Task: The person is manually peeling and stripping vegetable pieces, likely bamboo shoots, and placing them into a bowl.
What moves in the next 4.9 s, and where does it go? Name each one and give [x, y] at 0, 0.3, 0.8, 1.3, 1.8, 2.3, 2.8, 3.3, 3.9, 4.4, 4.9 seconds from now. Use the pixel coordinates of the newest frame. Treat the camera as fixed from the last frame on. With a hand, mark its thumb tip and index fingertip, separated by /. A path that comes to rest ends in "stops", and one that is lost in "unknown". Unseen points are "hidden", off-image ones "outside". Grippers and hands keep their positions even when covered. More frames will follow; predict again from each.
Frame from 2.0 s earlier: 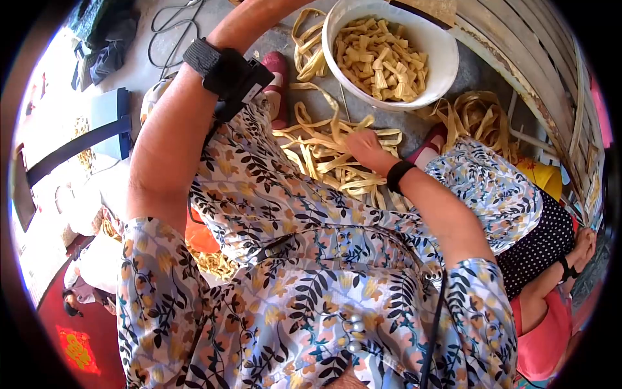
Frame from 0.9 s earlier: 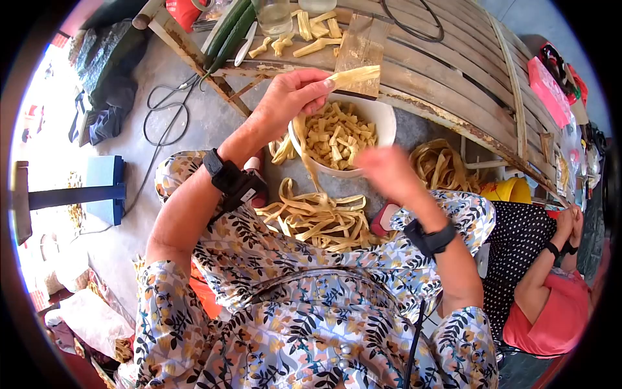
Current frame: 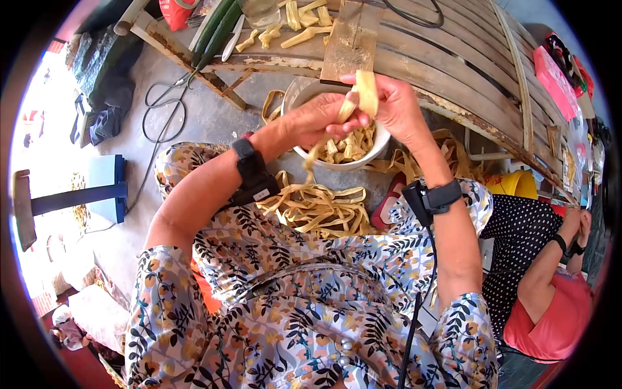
long yellow tofu skin strip: [317, 148] [316, 152] [303, 163] [306, 150] [303, 148] [295, 146] [301, 144] [297, 145] [283, 118] [277, 90] [276, 105]
yellow tofu skin knot: hidden hidden hidden hidden hidden hidden hidden hidden hidden [395, 22] [378, 58]
left hand: [355, 98]/[364, 120] [358, 89]/[362, 94] [358, 84]/[347, 86] [356, 90]/[361, 99] [353, 94]/[354, 109] [344, 89]/[342, 106] [348, 89]/[350, 105] [345, 91]/[345, 108] [343, 59]/[343, 73] [343, 17]/[341, 22] [331, 34]/[337, 35]
right hand: [353, 91]/[345, 80] [352, 90]/[357, 70] [353, 92]/[354, 92] [392, 65]/[386, 63] [370, 81]/[370, 84] [377, 77]/[367, 84] [367, 87]/[362, 81] [384, 73]/[374, 79] [374, 56]/[368, 52] [381, 21]/[382, 21] [370, 63]/[373, 57]

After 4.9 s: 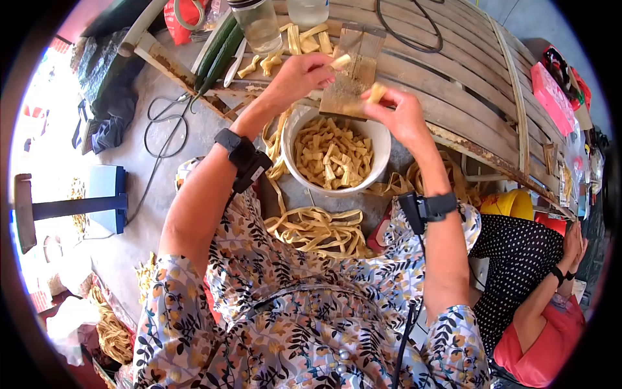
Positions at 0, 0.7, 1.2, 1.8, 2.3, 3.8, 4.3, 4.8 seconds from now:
long yellow tofu skin strip: [280, 136] [294, 153] [278, 177] [326, 178] [292, 197] [291, 117] [285, 141] [286, 199]
yellow tofu skin knot: hidden hidden hidden hidden hidden [393, 51] [367, 98] hidden
left hand: [333, 70]/[339, 69] [343, 116]/[347, 118] [348, 138]/[347, 130] [361, 124]/[368, 132] [360, 124]/[351, 120] [341, 48]/[340, 54] [340, 79]/[337, 79] [358, 154]/[358, 144]
right hand: [369, 99]/[372, 92] [384, 116]/[380, 108] [363, 146]/[358, 151] [357, 125]/[359, 111] [358, 126]/[360, 129] [382, 50]/[381, 52] [371, 99]/[378, 92] [358, 139]/[359, 149]

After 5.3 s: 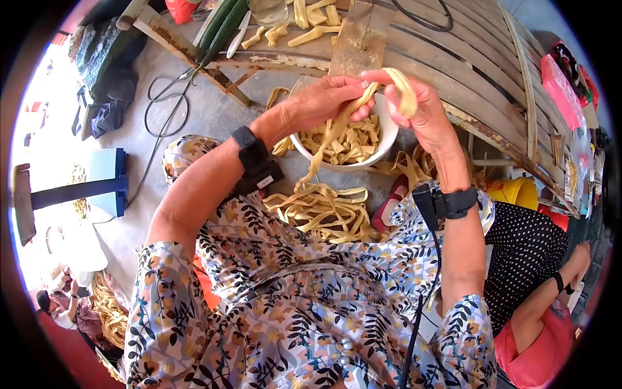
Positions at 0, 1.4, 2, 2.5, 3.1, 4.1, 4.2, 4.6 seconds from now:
long yellow tofu skin strip: [330, 134] [322, 151] [313, 144] [304, 96] [297, 107] [306, 154] [316, 168] [323, 151]
yellow tofu skin knot: hidden hidden hidden [400, 27] [390, 53] hidden hidden hidden
left hand: [367, 85]/[375, 101] [374, 92]/[378, 108] [362, 91]/[364, 105] [337, 17]/[338, 27] [331, 35]/[335, 44] [349, 105]/[350, 100] [361, 113]/[362, 108] [364, 94]/[367, 111]
right hand: [386, 90]/[365, 81] [416, 78]/[410, 73] [390, 74]/[380, 80] [402, 19]/[390, 23] [390, 46]/[383, 51] [387, 91]/[387, 92] [383, 95]/[385, 102] [390, 110]/[366, 121]

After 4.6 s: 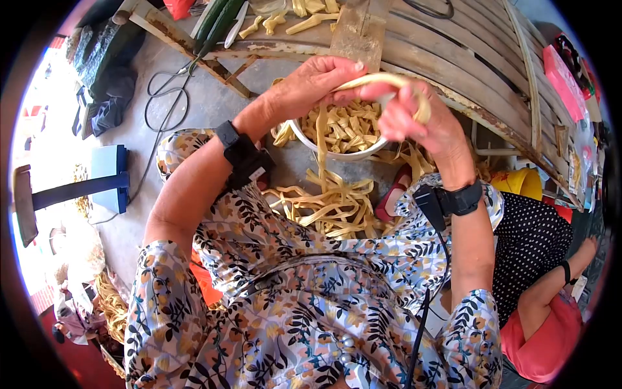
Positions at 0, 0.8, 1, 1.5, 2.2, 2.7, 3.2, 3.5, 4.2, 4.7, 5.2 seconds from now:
long yellow tofu skin strip: [322, 136] [333, 139] [329, 141] [327, 142] [328, 117] [317, 76] [307, 85] [317, 108] [309, 138] [334, 149] [336, 135]
yellow tofu skin knot: hidden hidden hidden hidden hidden [400, 8] [386, 27] hidden hidden hidden hidden
left hand: [363, 77]/[366, 96] [371, 75]/[371, 88] [369, 74]/[365, 88] [361, 84]/[362, 101] [350, 58]/[351, 73] [348, 3]/[346, 10] [336, 11]/[344, 22] [349, 54]/[366, 64] [360, 98]/[356, 96] [367, 87]/[378, 118] [365, 69]/[377, 77]
right hand: [390, 92]/[365, 104] [370, 84]/[368, 80] [378, 81]/[378, 77] [383, 79]/[378, 73] [396, 34]/[388, 37] [393, 5]/[386, 6] [389, 24]/[382, 31] [388, 62]/[391, 53] [367, 111]/[366, 118] [365, 87]/[356, 75] [376, 78]/[378, 65]

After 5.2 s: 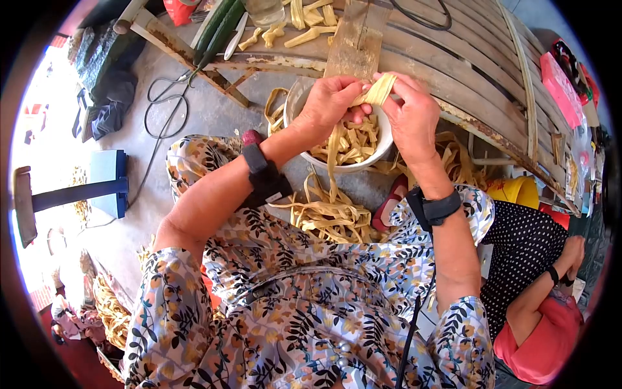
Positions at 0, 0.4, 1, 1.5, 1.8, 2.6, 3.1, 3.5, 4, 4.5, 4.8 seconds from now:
long yellow tofu skin strip: [333, 151] [326, 162] [326, 154] [328, 152] [328, 150] [303, 101] [296, 105] [300, 123] [292, 154] [302, 148] [318, 144]
yellow tofu skin knot: hidden hidden hidden hidden hidden [403, 28] [399, 38] [375, 91] hidden hidden hidden
left hand: [363, 85]/[374, 94] [376, 99]/[368, 101] [367, 96]/[368, 113] [377, 95]/[377, 112] [367, 96]/[373, 114] [339, 23]/[343, 31] [337, 27]/[337, 33] [337, 64]/[352, 67] [344, 102]/[348, 100] [348, 123]/[351, 123] [359, 86]/[365, 103]
right hand: [374, 94]/[375, 82] [371, 105]/[370, 105] [405, 78]/[399, 77] [382, 84]/[378, 88] [397, 74]/[392, 76] [390, 24]/[388, 25] [388, 30]/[388, 33] [378, 82]/[375, 82] [381, 94]/[379, 89] [364, 137]/[358, 146] [384, 102]/[358, 98]

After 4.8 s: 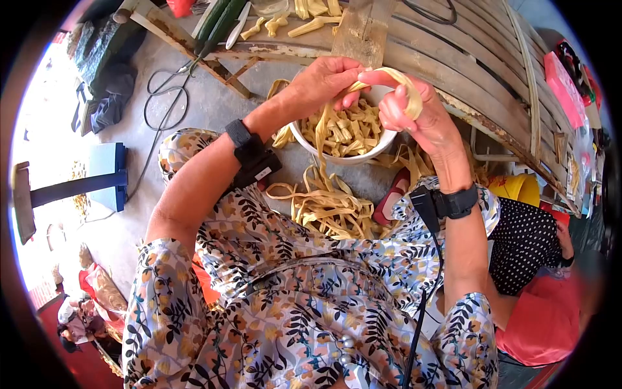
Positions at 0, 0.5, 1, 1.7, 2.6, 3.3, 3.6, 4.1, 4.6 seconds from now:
long yellow tofu skin strip: [322, 131] [336, 142] [314, 154] [328, 141] [326, 143] [333, 143] [334, 142] [328, 137] [325, 116]
left hand: [364, 74]/[371, 91] [369, 80]/[377, 91] [372, 89]/[366, 78] [371, 87]/[371, 98] [361, 92]/[358, 108] [382, 85]/[384, 104] [378, 94]/[378, 112] [364, 89]/[367, 106] [354, 72]/[357, 81]
right hand: [393, 88]/[364, 84] [375, 86]/[377, 70] [364, 95]/[362, 93] [410, 66]/[405, 61] [397, 72]/[389, 74] [385, 72]/[375, 77] [397, 65]/[387, 69] [375, 84]/[372, 80] [401, 45]/[400, 46]

